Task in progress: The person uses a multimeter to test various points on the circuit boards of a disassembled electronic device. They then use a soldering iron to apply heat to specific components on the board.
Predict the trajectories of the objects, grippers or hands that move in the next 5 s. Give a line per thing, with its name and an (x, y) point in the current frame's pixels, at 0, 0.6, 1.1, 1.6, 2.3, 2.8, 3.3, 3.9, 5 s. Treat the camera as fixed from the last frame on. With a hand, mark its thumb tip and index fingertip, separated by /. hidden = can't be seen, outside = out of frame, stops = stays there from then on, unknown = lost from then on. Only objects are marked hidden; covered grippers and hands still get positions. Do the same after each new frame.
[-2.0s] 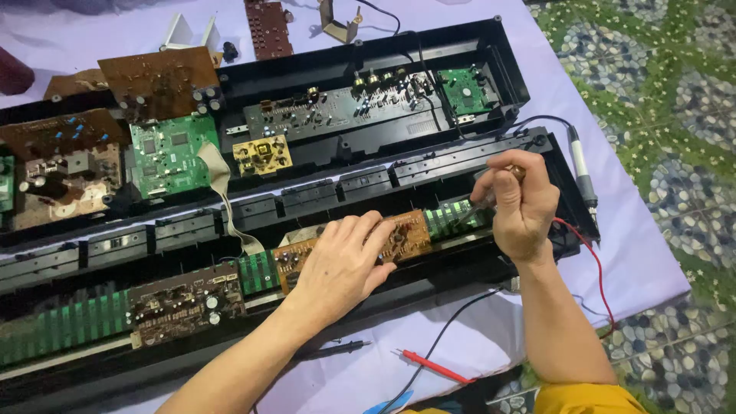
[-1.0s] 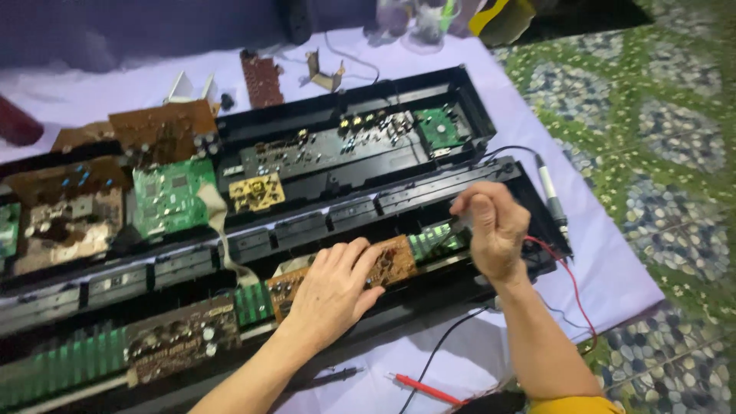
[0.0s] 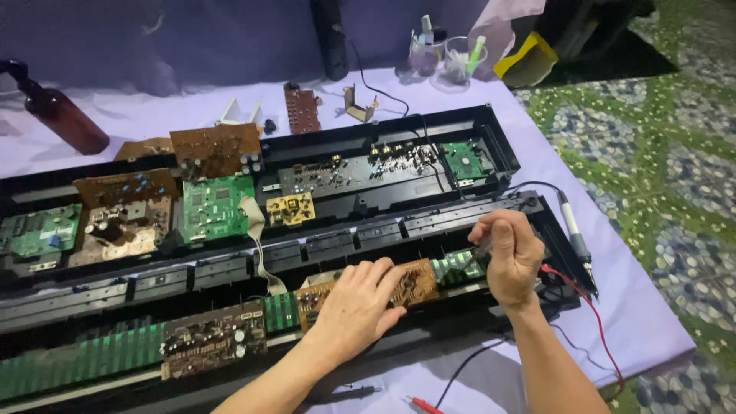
thin screwdriver with brass end cap: (483, 250) (490, 251) (491, 248) (467, 266) (473, 255) (483, 255) (489, 242) (480, 238) (465, 237)
right hand: (498, 223)/(483, 221) (512, 224)/(494, 235) (514, 218)/(494, 225) (509, 229)/(495, 265) (490, 220)/(473, 225) (497, 254)/(490, 244) (500, 224)/(499, 221) (485, 224)/(487, 221) (472, 221)/(466, 217)

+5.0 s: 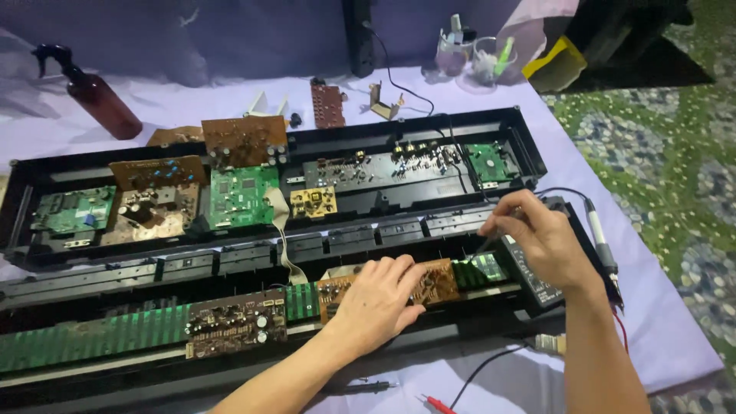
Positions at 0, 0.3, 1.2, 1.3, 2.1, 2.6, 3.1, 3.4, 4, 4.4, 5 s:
thin screwdriver with brass end cap: (492, 237) (496, 239) (496, 240) (499, 237) (501, 238) (540, 244) (524, 270) (518, 270) (510, 273) (502, 267) (497, 265)
right hand: (500, 221)/(495, 217) (503, 224)/(504, 211) (505, 229)/(495, 214) (509, 232)/(497, 209) (508, 218)/(505, 219) (564, 217)/(567, 217) (572, 222)/(553, 265) (568, 224)/(548, 270) (547, 232)/(545, 274) (528, 231)/(539, 268) (530, 230)/(542, 264)

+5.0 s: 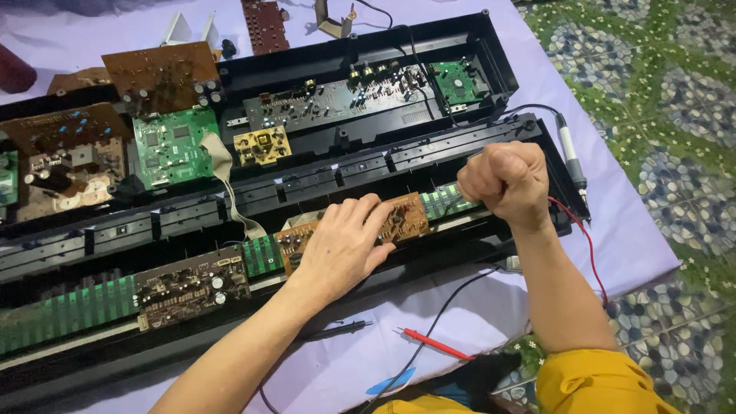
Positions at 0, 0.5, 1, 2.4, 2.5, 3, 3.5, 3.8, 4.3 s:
thin screwdriver with brass end cap: (463, 195) (459, 187) (457, 187) (469, 173) (468, 172) (451, 176) (456, 156) (451, 173) (460, 155)
right hand: (496, 154)/(508, 191) (458, 156)/(446, 175) (463, 186)/(450, 181) (526, 108)/(501, 153) (528, 106)/(501, 150) (486, 117)/(467, 157) (467, 102)/(448, 144) (480, 102)/(451, 137) (492, 88)/(460, 121)

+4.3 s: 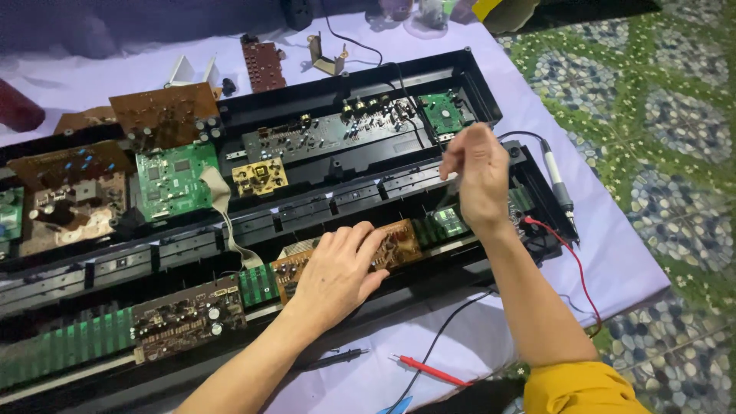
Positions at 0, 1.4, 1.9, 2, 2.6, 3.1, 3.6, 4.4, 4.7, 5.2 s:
thin screwdriver with brass end cap: (452, 184) (443, 187) (450, 196) (450, 192) (444, 197) (442, 206) (438, 207) (452, 196) stops
right hand: (479, 123)/(450, 153) (451, 143)/(441, 156) (453, 201)/(444, 182) (453, 184)/(444, 159) (441, 170)/(433, 156) (462, 146)/(477, 189) (470, 146)/(456, 195) (503, 130)/(462, 151) (512, 134)/(483, 158) (502, 134)/(476, 155)

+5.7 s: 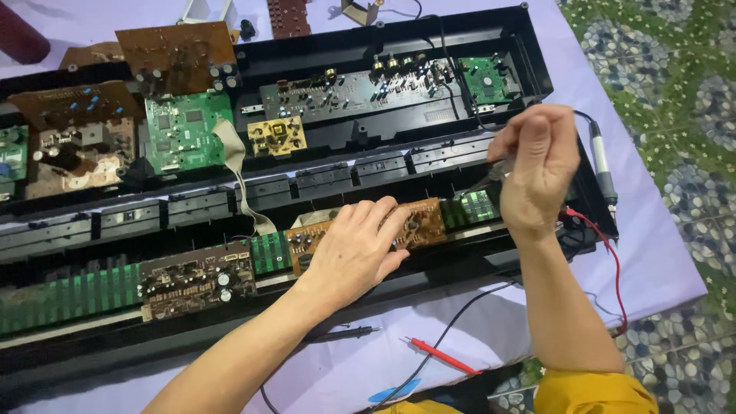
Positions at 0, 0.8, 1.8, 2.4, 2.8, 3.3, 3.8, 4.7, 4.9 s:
right hand: (545, 117)/(516, 121) (546, 112)/(525, 132) (512, 122)/(492, 128) (493, 147)/(474, 129) (489, 149)/(499, 132) (495, 152)/(496, 134) (513, 176)/(493, 157) (498, 133)/(513, 123) (513, 168)/(497, 125)

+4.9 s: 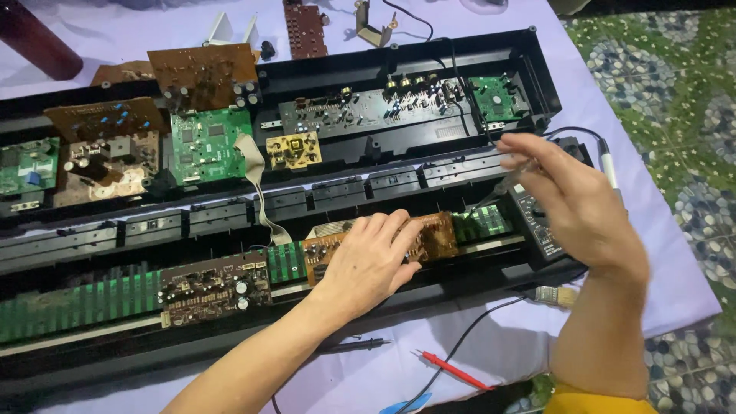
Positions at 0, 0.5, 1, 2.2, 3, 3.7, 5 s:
thin screwdriver with brass end cap: (507, 182) (507, 176) (488, 194) (502, 184) (505, 188) (509, 191) (501, 183)
right hand: (523, 180)/(507, 139) (517, 148)/(524, 132) (496, 190)/(487, 173) (510, 168)/(514, 156) (517, 174)/(513, 164) (527, 190)/(511, 175) (510, 165)/(511, 155)

